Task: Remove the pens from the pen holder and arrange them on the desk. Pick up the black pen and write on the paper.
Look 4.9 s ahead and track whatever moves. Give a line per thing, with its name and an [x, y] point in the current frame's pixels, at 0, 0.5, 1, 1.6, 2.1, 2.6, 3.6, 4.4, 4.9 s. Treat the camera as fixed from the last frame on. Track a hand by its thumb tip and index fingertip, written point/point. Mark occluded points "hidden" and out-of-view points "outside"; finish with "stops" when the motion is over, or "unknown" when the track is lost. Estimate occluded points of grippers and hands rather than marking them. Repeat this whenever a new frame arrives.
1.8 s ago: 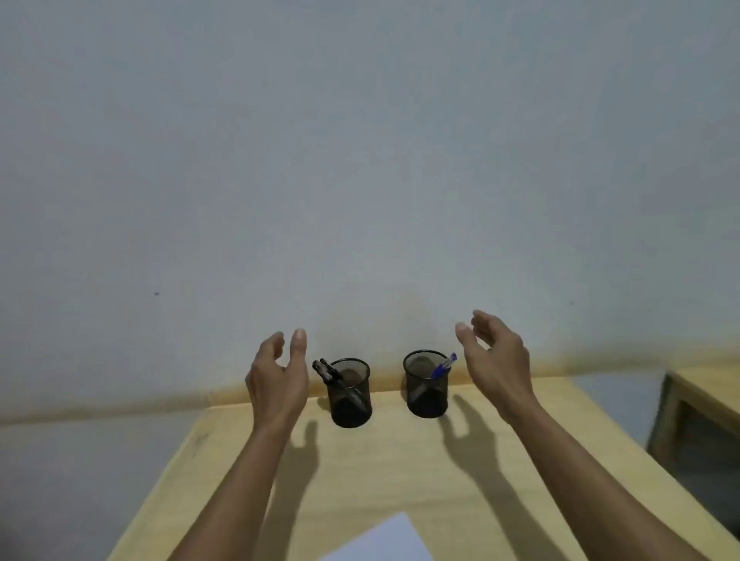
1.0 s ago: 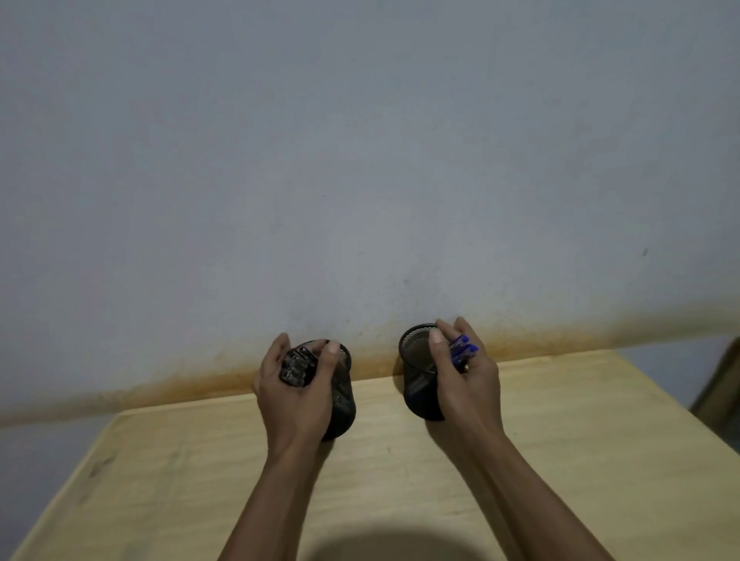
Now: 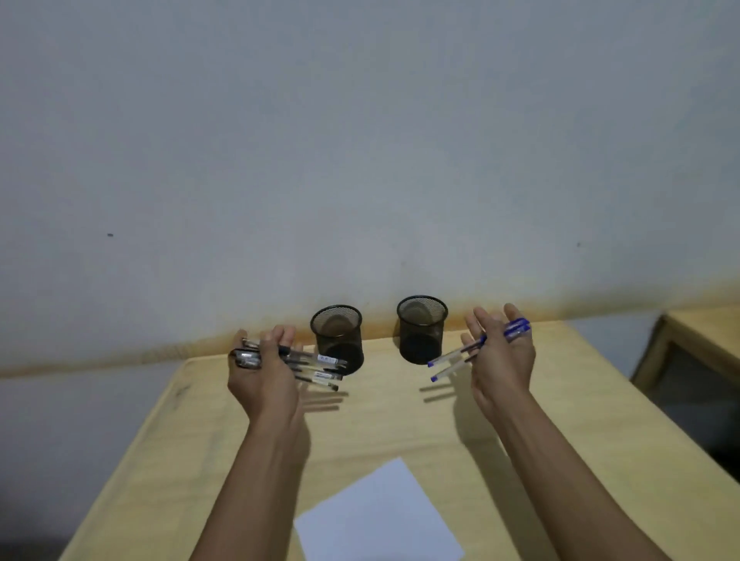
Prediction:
black pen: [298, 377] [290, 431] [297, 440] [290, 456] [268, 470] [264, 467] [480, 431] [411, 497] [359, 501]
black pen: [291, 369] [288, 422] [294, 429] [284, 432] stops
black pen: [289, 362] [284, 416] [292, 423] [281, 423] stops
black pen: [294, 354] [286, 407] [292, 416] [285, 414] stops
pair of blue pens: [480, 349] [494, 404] [492, 417] stops
left hand: [271, 336]/[250, 329] [261, 396]/[241, 394] [238, 400]/[252, 408] [247, 394]/[228, 401] [205, 473]/[206, 490] [234, 486]/[239, 457] [269, 471]/[269, 473] outside/[314, 522] outside/[300, 534]
right hand: [490, 316]/[502, 306] [511, 368]/[523, 362] [526, 376]/[528, 372] [502, 371]/[519, 356] [296, 456]/[307, 461] [292, 455]/[295, 457] [455, 423]/[452, 432] [374, 500]/[381, 504] [324, 532]/[322, 520]

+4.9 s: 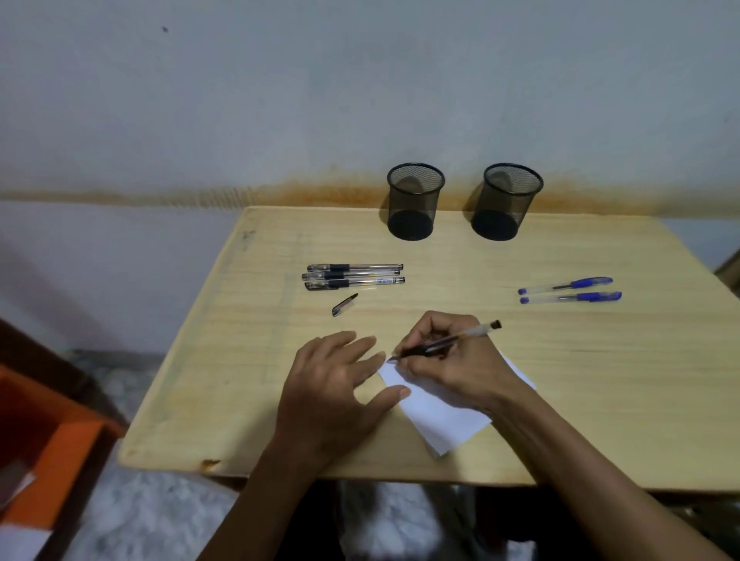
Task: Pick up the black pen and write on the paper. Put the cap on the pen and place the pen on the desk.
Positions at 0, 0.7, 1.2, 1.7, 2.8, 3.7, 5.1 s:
black pen: [446, 341] [437, 342] [440, 343] [444, 343] [450, 339] [576, 348] [673, 321]
clear pen cap with black clip: [345, 304] [345, 304] [345, 304] [345, 304] [345, 304] [347, 307] [541, 308]
left hand: [404, 386]/[380, 362] [400, 388]/[372, 368] [400, 387]/[371, 367] [401, 387]/[371, 369] [402, 387]/[372, 368] [344, 305]/[341, 317] [551, 305]/[564, 306]
right hand: [406, 362]/[408, 351] [394, 368]/[410, 361] [397, 366]/[417, 360] [400, 367]/[420, 362] [407, 359]/[429, 356] [495, 342]/[522, 339] [631, 315]/[623, 308]

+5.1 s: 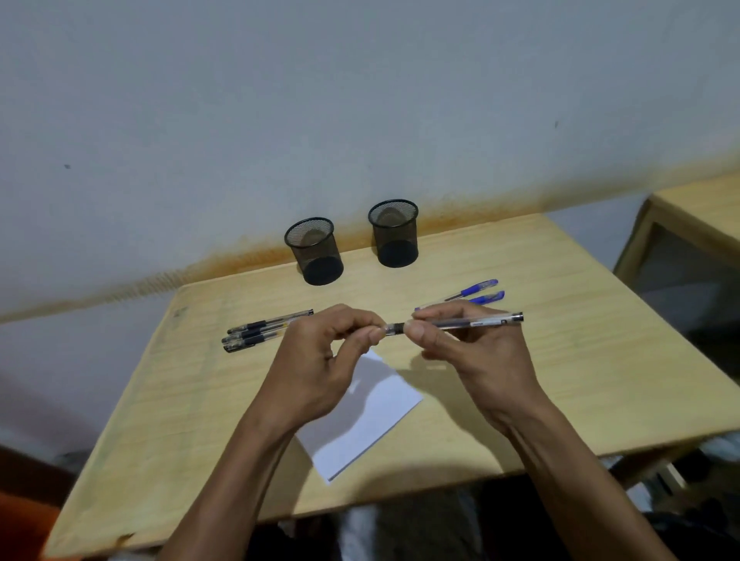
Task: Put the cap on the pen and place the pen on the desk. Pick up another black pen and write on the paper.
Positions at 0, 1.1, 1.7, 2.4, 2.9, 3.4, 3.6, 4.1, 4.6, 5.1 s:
black pen: [449, 324] [354, 307] stops
black pen: [264, 339] [264, 339] [263, 336] [288, 338] [411, 287] [393, 313] [383, 317] [362, 348] [339, 363] [342, 365]
clear pen cap with black clip: hidden hidden hidden hidden [299, 348] [269, 345] [272, 348] [265, 351] stops
left hand: [374, 329]/[386, 327] [270, 369]/[250, 365] [269, 368]/[247, 358] [247, 358]/[251, 342] [296, 360]/[302, 355] [270, 349]/[265, 359] [268, 350]/[267, 355] [302, 412]/[294, 381] [303, 420]/[294, 402] [303, 420]/[294, 404]
right hand: [413, 327]/[420, 320] [349, 294]/[365, 286] [278, 327]/[288, 318] [311, 328]/[314, 330] [389, 288]/[382, 297] [371, 312]/[369, 325] [363, 316]/[361, 329] [326, 362]/[335, 358] [309, 393]/[313, 389] [310, 397]/[319, 391]

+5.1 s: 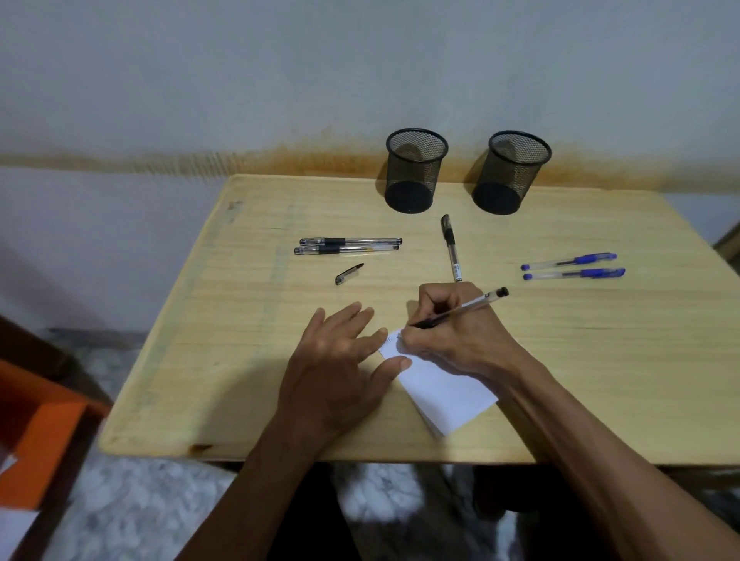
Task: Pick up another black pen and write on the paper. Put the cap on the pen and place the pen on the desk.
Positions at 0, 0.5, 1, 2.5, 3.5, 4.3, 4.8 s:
black pen: [456, 310] [460, 309] [465, 309] [519, 290] [648, 296] [633, 309] [534, 310]
clear pen cap with black clip: [349, 273] [349, 273] [349, 273] [349, 273] [467, 290] [494, 314] [473, 280]
left hand: [401, 361]/[380, 340] [401, 361]/[380, 341] [403, 362]/[381, 342] [403, 345]/[380, 326] [449, 299]/[466, 292] [492, 308]/[504, 306] [488, 271]/[485, 285]
right hand: [407, 336]/[422, 333] [413, 335]/[432, 330] [415, 336]/[434, 330] [445, 302]/[461, 306] [574, 290]/[578, 278] [576, 309]/[565, 304] [514, 315]/[513, 306]

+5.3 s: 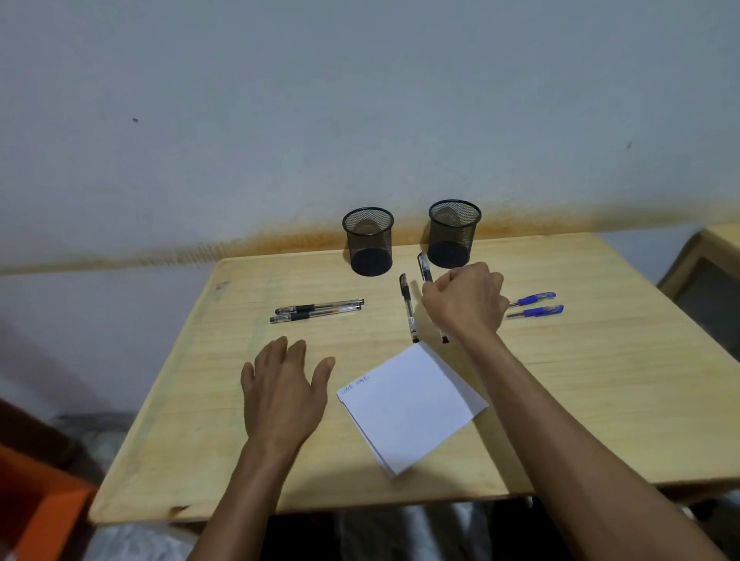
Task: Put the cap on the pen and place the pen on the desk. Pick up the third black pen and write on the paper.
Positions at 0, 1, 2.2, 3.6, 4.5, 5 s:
black pen: [316, 313] [315, 313] [413, 320] [497, 329] [418, 353] [418, 354]
clear pen cap with black clip: hidden hidden [364, 351] [301, 343] [309, 338] [309, 338]
left hand: [324, 359]/[302, 354] [321, 359]/[300, 344] [383, 348]/[386, 331] [327, 330]/[313, 316] [378, 404]/[360, 385] [378, 405]/[359, 385]
right hand: [432, 283]/[437, 293] [333, 307]/[338, 296] [416, 311]/[415, 307] [467, 325]/[460, 334] [381, 374]/[389, 371] [379, 378]/[393, 374]

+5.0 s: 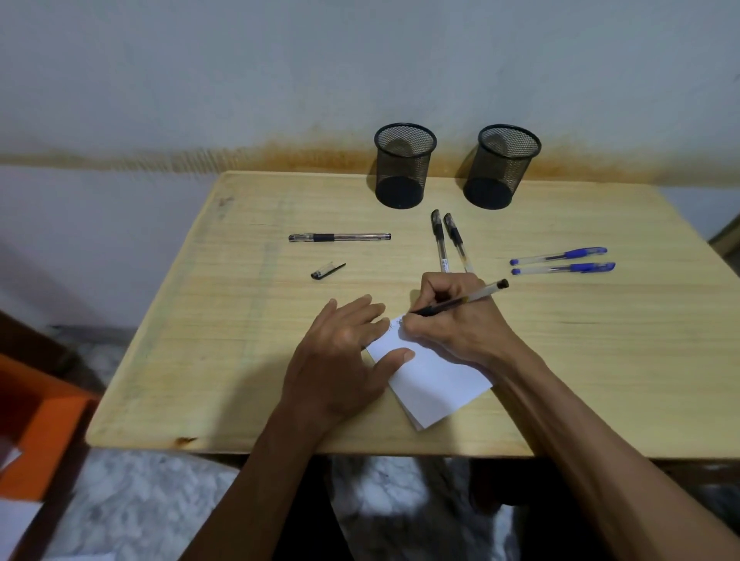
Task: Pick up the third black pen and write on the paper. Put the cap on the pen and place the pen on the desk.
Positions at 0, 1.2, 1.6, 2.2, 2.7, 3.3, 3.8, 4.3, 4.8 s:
black pen: [457, 301] [464, 300] [465, 300] [540, 294] [548, 302] [589, 299] [569, 315] [524, 314] [504, 245]
clear pen cap with black clip: [327, 271] [327, 271] [327, 271] [327, 271] [344, 276] [466, 308] [471, 321] [460, 294] hidden
left hand: [405, 351]/[383, 328] [406, 353]/[383, 328] [406, 352]/[384, 327] [346, 287]/[332, 275] [336, 278]/[333, 282] [447, 312]/[460, 307] [468, 323]/[477, 318] [465, 294]/[471, 289] [412, 308]/[383, 293]
right hand: [407, 323]/[424, 320] [415, 324]/[432, 318] [417, 319]/[433, 317] [463, 290]/[477, 291] [482, 303]/[497, 298] [528, 300]/[533, 295] [524, 319]/[519, 312] [521, 322]/[523, 310] [501, 237]/[500, 255]

